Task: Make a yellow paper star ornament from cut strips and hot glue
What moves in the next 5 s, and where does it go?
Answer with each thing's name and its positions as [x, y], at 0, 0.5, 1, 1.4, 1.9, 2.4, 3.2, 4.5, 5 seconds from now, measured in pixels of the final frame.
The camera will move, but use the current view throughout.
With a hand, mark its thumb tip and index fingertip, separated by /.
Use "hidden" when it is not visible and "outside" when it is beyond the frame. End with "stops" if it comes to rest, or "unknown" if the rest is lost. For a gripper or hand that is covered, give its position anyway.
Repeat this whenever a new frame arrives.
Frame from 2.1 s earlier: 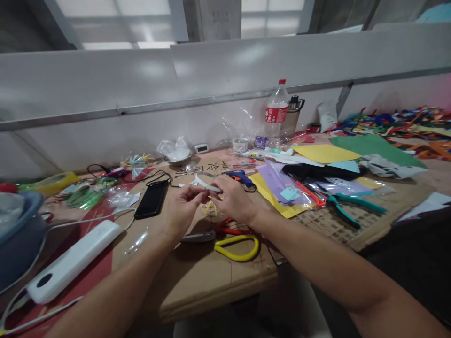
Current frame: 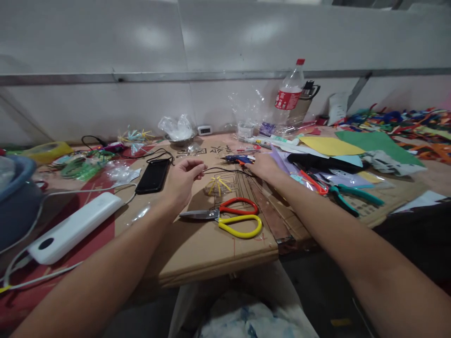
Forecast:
thin white tape roll: hidden [247, 141] [239, 140] [273, 173] [276, 172] [273, 174] [273, 174] [211, 159] [211, 162]
blue hot glue gun: hidden [227, 147] [218, 154] stops
purple paper sheets: [282, 162] [279, 161] [275, 159] [273, 157] [272, 158] [272, 158] [280, 169] stops

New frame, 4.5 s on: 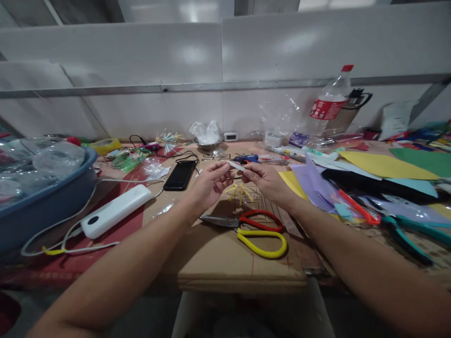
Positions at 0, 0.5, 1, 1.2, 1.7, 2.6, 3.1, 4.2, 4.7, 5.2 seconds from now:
thin white tape roll: [237, 166] [237, 169] [239, 171] [236, 170] [233, 167] [235, 166] [236, 165] [236, 168] [237, 173] [226, 168]
left hand: [232, 166]/[229, 165] [233, 168]/[230, 167] [238, 169]/[235, 169] [233, 164]/[229, 164] [226, 160]/[223, 160] [242, 172]/[239, 170] [241, 173]/[239, 171] [243, 173]/[241, 176] [239, 170]/[238, 174] [216, 160]/[217, 160]
right hand: [243, 171]/[236, 175] [243, 170]/[241, 163] [246, 174]/[243, 178] [247, 175]/[245, 179] [242, 175]/[248, 163] [241, 169]/[242, 175] [241, 169]/[243, 174] [242, 174]/[241, 176] [242, 172]/[239, 175] [250, 223]/[244, 221]

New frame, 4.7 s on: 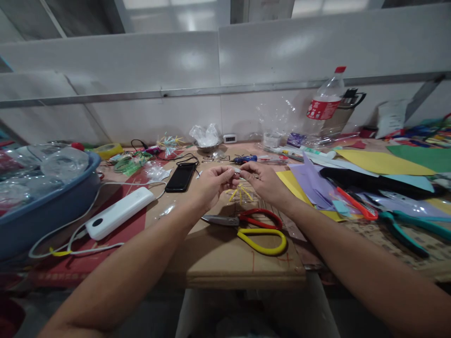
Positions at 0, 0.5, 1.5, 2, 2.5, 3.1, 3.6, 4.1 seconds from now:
scissors with red and yellow handles: [249, 225] [249, 225] [248, 194] [246, 193] stops
thin white tape roll: [236, 173] [225, 168] [215, 161] [219, 165] [222, 169] [223, 171] stops
left hand: [238, 170]/[236, 173] [215, 161]/[217, 161] [212, 158]/[209, 159] [218, 162]/[217, 162] [217, 164]/[215, 162] stops
right hand: [240, 172]/[238, 175] [250, 221]/[244, 220] [239, 198]/[242, 202] [237, 196]/[241, 200] [236, 200]/[236, 200] [234, 201]/[239, 206] [233, 199]/[235, 200] [232, 196]/[238, 200]

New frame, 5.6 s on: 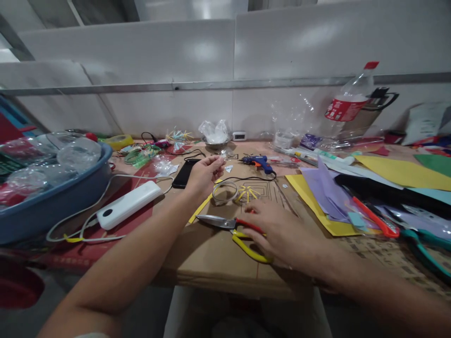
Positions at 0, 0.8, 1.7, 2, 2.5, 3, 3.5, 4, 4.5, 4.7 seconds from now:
left hand: [226, 159]/[222, 159] [248, 174]/[243, 177] [250, 174]/[246, 184] [252, 175]/[247, 185] [250, 175]/[245, 185] [248, 176]/[244, 185] stops

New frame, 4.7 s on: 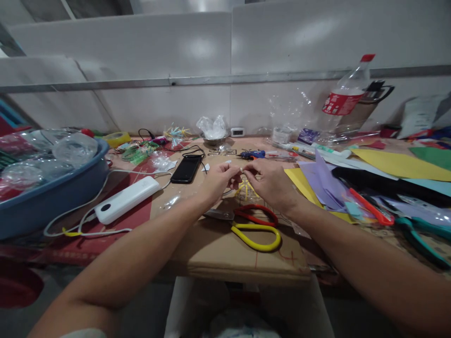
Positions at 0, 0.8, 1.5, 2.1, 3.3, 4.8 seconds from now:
thin white tape roll: [229, 189] [230, 190] [225, 185] [227, 186] [217, 150] [240, 169]
left hand: [244, 167]/[240, 176] [245, 169]/[241, 179] [233, 158]/[232, 164] [244, 163]/[242, 169] [225, 148]/[223, 153] [242, 166]/[240, 170]
right hand: [247, 171]/[244, 173] [249, 173]/[247, 175] [247, 177]/[244, 182] [245, 165]/[245, 164] [230, 179]/[229, 185] [243, 169]/[246, 177]

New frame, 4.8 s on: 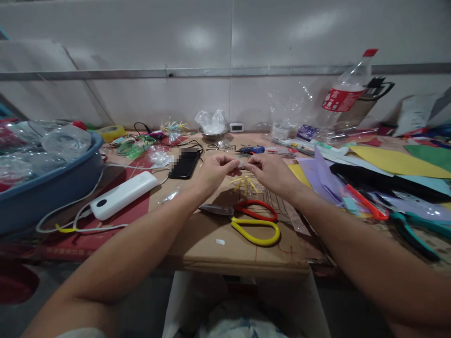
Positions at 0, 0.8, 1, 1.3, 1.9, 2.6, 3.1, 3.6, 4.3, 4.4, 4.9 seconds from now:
scissors with red and yellow handles: [242, 217] [242, 217] [242, 217] [242, 217] [242, 217] [239, 217] [259, 189] [251, 179] [243, 179] [243, 179] [241, 182]
thin white tape roll: [240, 164] [243, 166] [242, 166] [243, 165] [242, 166] [228, 158] [222, 152] [225, 151] [227, 158] [227, 158] [223, 164]
left hand: [243, 162]/[240, 166] [246, 166]/[243, 167] [245, 165]/[243, 167] [245, 161]/[244, 167] [245, 167]/[240, 171] [216, 150]/[217, 151] [213, 146]/[212, 147] [219, 147]/[217, 147] [221, 150]/[218, 151] [221, 150]/[218, 152] [217, 153]/[213, 154]
right hand: [243, 164]/[246, 172] [244, 163]/[246, 171] [245, 163]/[245, 170] [246, 164]/[247, 170] [245, 165]/[245, 171] [241, 224]/[232, 221] [255, 204]/[250, 203] [238, 181]/[242, 190] [233, 183]/[239, 189] [234, 183]/[239, 189] [231, 187]/[238, 194]

